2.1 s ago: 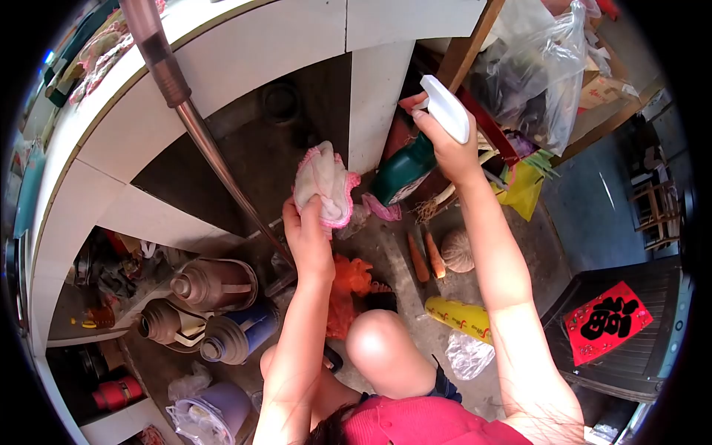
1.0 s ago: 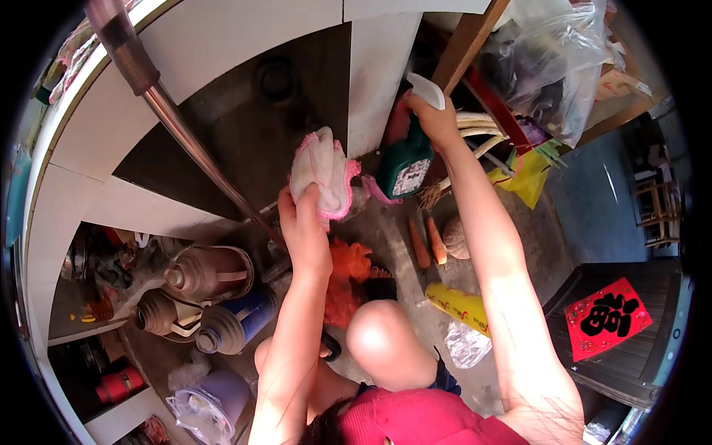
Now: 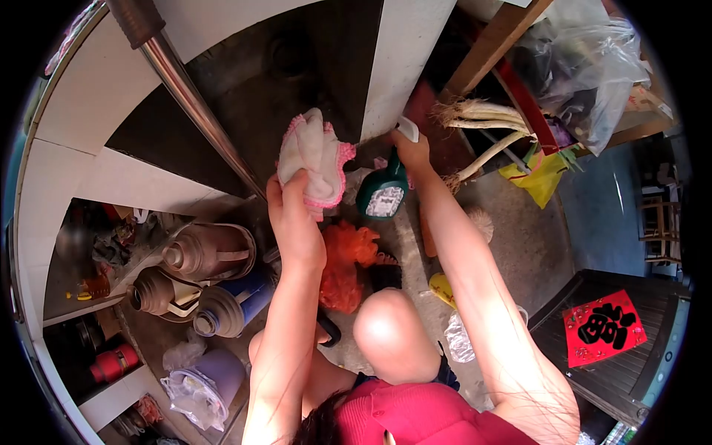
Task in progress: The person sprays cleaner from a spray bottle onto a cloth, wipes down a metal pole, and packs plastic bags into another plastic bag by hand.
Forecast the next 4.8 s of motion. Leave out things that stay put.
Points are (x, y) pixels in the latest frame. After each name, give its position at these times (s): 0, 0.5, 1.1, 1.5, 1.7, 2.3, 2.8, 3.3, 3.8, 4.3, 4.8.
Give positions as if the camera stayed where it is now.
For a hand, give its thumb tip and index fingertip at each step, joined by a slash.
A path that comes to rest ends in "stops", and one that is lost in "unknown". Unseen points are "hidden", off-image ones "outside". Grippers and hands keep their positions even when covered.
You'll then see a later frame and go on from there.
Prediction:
green spray bottle with white trigger: (388, 184) (381, 197) (378, 195) (380, 182) (376, 169) (382, 173) (381, 187) (382, 198) (371, 207) (348, 256) (229, 329)
white cloth with pink edging: (314, 160) (310, 169) (314, 174) (316, 174) (320, 174) (307, 177) (305, 176) (302, 177) (232, 197) (171, 220) (189, 269)
left hand: (298, 174)/(298, 160) (291, 181)/(294, 167) (298, 186)/(299, 170) (301, 185)/(300, 170) (304, 185)/(304, 172) (291, 188)/(294, 174) (289, 188)/(291, 174) (284, 189)/(288, 177) (214, 215)/(207, 197) (166, 242)/(165, 226) (213, 287)/(208, 269)
right hand: (394, 131)/(394, 129) (380, 157)/(380, 156) (382, 154)/(381, 155) (384, 142)/(384, 142) (380, 136)/(381, 133) (383, 135)/(384, 131) (381, 150)/(381, 148) (383, 155)/(385, 157) (364, 168)/(365, 168) (333, 221)/(330, 207) (187, 304)/(181, 254)

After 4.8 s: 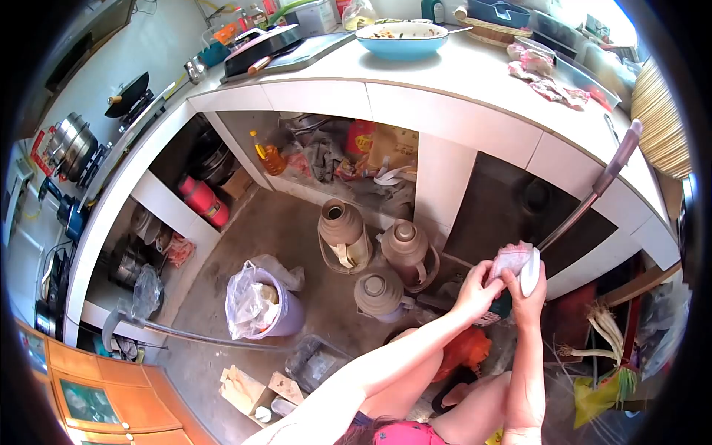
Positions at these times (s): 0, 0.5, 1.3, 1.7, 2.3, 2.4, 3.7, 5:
green spray bottle with white trigger: (503, 303) (498, 308) (503, 307) (502, 306) (502, 301) (502, 302) (473, 308) (432, 206)
white cloth with pink edging: (511, 261) (503, 283) (502, 283) (502, 282) (496, 279) (497, 278) (462, 282) (406, 246)
blue thermos with grey top: (382, 295) (382, 290) (326, 305) (312, 305) stops
pinkish-brown thermos: (407, 250) (407, 250) (407, 250) (407, 250) (412, 251) (409, 254) (361, 288) (361, 288)
left hand: (503, 279)/(500, 270) (385, 296)/(373, 263) (336, 302)/(330, 281) (315, 305)/(306, 280) (411, 244)/(409, 223) (403, 250)/(403, 229) (456, 265)/(458, 263) (383, 234)/(392, 230)
right hand: (507, 272)/(524, 254) (505, 286)/(520, 273) (502, 287)/(518, 274) (502, 288)/(517, 273) (496, 287)/(512, 271) (497, 287)/(511, 270) (468, 286)/(482, 269) (428, 165)/(432, 162)

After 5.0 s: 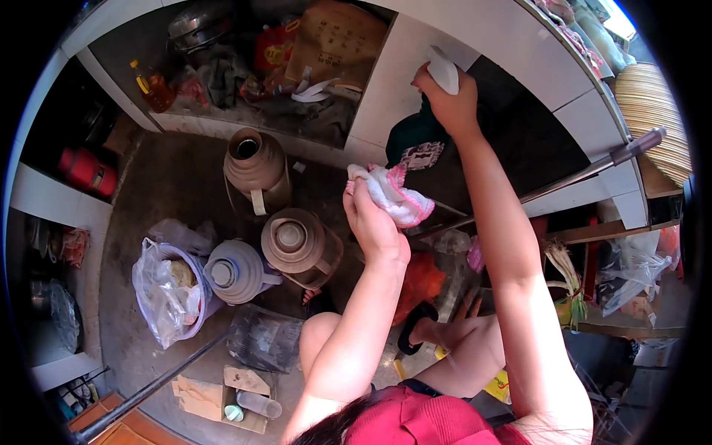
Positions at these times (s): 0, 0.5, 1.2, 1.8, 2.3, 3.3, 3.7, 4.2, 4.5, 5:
green spray bottle with white trigger: (421, 133) (417, 133) (421, 150) (404, 156) (404, 155) (417, 186) (394, 205) (375, 176) (372, 177) (375, 217)
white cloth with pink edging: (392, 195) (393, 195) (396, 194) (392, 193) (394, 195) (377, 192) (366, 188) (364, 188) stops
left hand: (356, 179)/(363, 169) (358, 177)/(367, 169) (359, 177)/(368, 168) (356, 180)/(366, 168) (360, 179)/(369, 168) (345, 176)/(353, 166) (332, 177)/(342, 163) stops
right hand: (420, 76)/(422, 72) (411, 84)/(413, 81) (419, 101)/(421, 101) (395, 117)/(399, 117) (392, 141)/(396, 139) (414, 147)/(416, 147) (383, 160)/(387, 156) (365, 150)/(370, 144) (361, 164)/(365, 158) (365, 175)/(369, 174)

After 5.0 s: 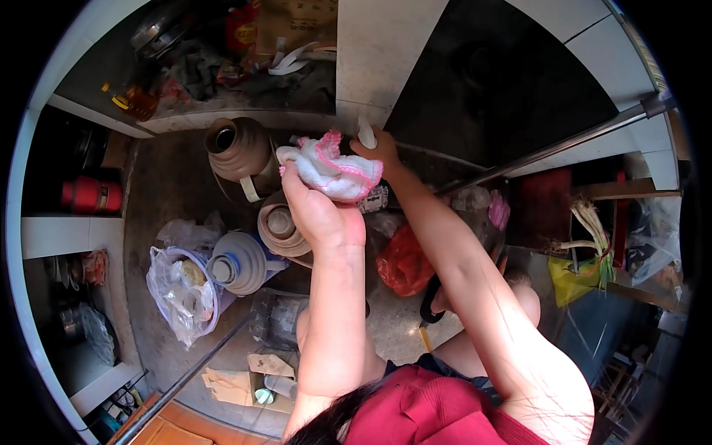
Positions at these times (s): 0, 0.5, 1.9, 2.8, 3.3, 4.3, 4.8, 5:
green spray bottle with white trigger: (373, 187) (369, 196) (380, 183) (366, 196) (364, 195) (370, 203) (370, 201) (360, 201)
white cloth with pink edging: (332, 169) (308, 173) (320, 171) stops
left hand: (287, 163)/(302, 145) (264, 172)/(275, 150) (278, 165)/(291, 146) stops
right hand: (353, 142)/(359, 140) (344, 154)/(353, 150) (368, 144)/(377, 140) (343, 152)/(351, 147) (340, 155)/(348, 149) (348, 167)/(357, 159) (347, 162)/(357, 155) (335, 164)/(344, 155)

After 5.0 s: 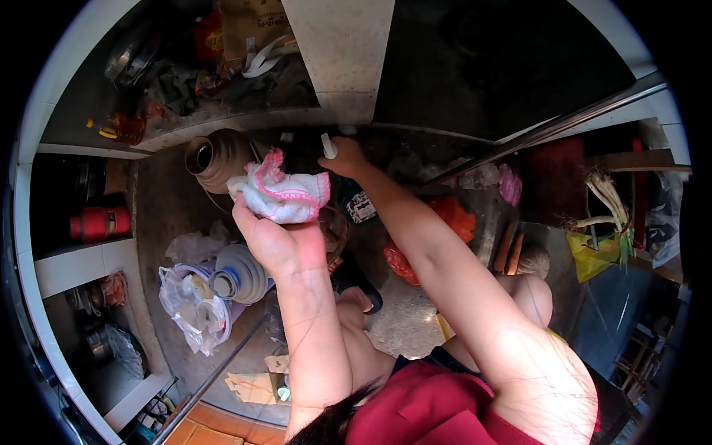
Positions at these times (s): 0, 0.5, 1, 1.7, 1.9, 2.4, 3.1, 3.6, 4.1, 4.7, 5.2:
green spray bottle with white trigger: (353, 197) (369, 202) (380, 201) (400, 212) (417, 237) (474, 251) (418, 147) (360, 124) (444, 148) (407, 140) (406, 135)
white cloth with pink edging: (280, 190) (282, 189) (285, 190) (301, 177) (306, 178) (306, 183) (295, 186) stops
left hand: (239, 193)/(251, 167) (238, 193)/(251, 167) (242, 193)/(255, 167) (255, 178)/(271, 151) (257, 179)/(273, 149) (259, 184)/(273, 156) (247, 189)/(260, 165) stops
right hand: (321, 163)/(330, 150) (338, 166)/(346, 156) (371, 153)/(378, 152) (403, 167)/(412, 160) (408, 192)/(421, 170) (470, 165)/(495, 131) outside outside outside outside outside

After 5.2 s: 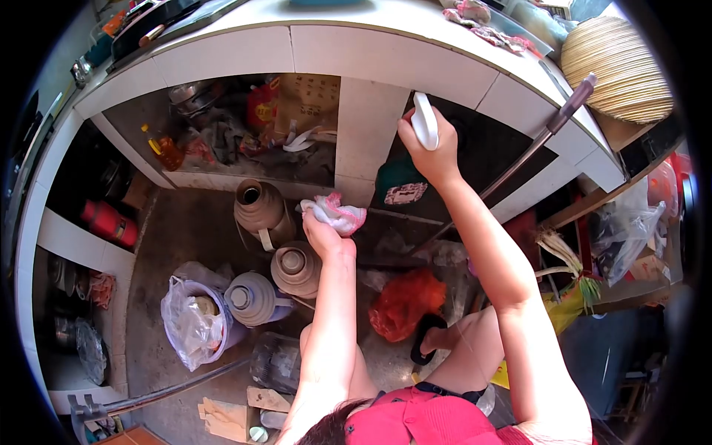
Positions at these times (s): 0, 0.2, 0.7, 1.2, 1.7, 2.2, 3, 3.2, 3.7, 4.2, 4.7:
green spray bottle with white trigger: (404, 174) (404, 174) (384, 184) (372, 204) (369, 234) (363, 239) (368, 238) (374, 243) (369, 250) (415, 251) (536, 258)
white cloth with pink edging: (335, 214) (334, 214) (335, 214) (336, 213) (308, 213) (309, 212) (314, 212) (315, 212) (315, 212) (327, 209) (395, 226)
left hand: (308, 209)/(316, 198) (308, 208)/(317, 197) (306, 209)/(315, 197) (306, 209)/(314, 200) (281, 211)/(291, 200) (280, 211)/(288, 199) (285, 208)/(293, 197) (287, 209)/(295, 197) (287, 207)/(297, 196) (305, 202)/(316, 191) (381, 209)/(392, 203)
right hand: (403, 123)/(409, 121) (396, 125)/(404, 122) (372, 137)/(379, 136) (356, 160)/(364, 159) (352, 195)/(360, 193) (348, 205)/(356, 201) (355, 204)/(363, 202) (359, 208)/(366, 206) (355, 214)/(364, 211) (409, 237)/(415, 221) (554, 227)/(554, 226)

